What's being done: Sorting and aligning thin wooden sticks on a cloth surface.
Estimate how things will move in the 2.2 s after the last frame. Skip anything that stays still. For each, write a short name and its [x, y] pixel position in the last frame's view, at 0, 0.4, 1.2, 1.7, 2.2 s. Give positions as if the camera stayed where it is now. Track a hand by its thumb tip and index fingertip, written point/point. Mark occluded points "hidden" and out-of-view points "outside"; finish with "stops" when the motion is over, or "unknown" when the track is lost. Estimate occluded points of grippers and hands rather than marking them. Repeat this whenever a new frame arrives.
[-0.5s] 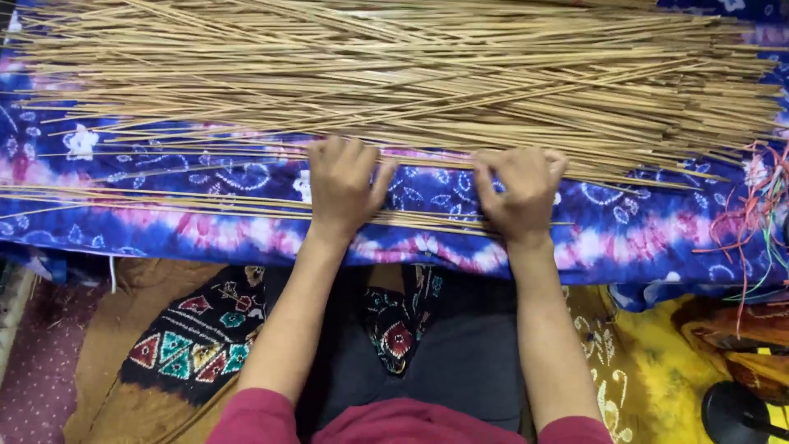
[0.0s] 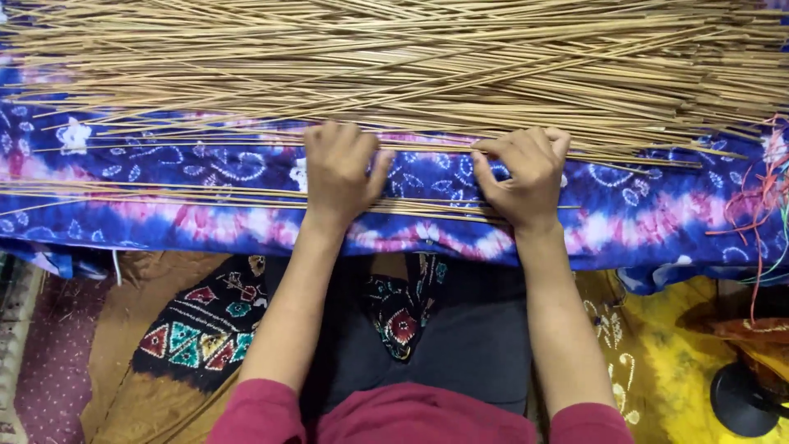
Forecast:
left hand: [393, 148]/[374, 152] [385, 141]/[378, 139] [359, 138]/[354, 143] [355, 132]/[342, 129] [383, 148]/[377, 153]
right hand: [472, 147]/[475, 148] [490, 134]/[496, 132] [502, 142]/[500, 139] [493, 144]/[494, 145] [485, 153]/[484, 149]

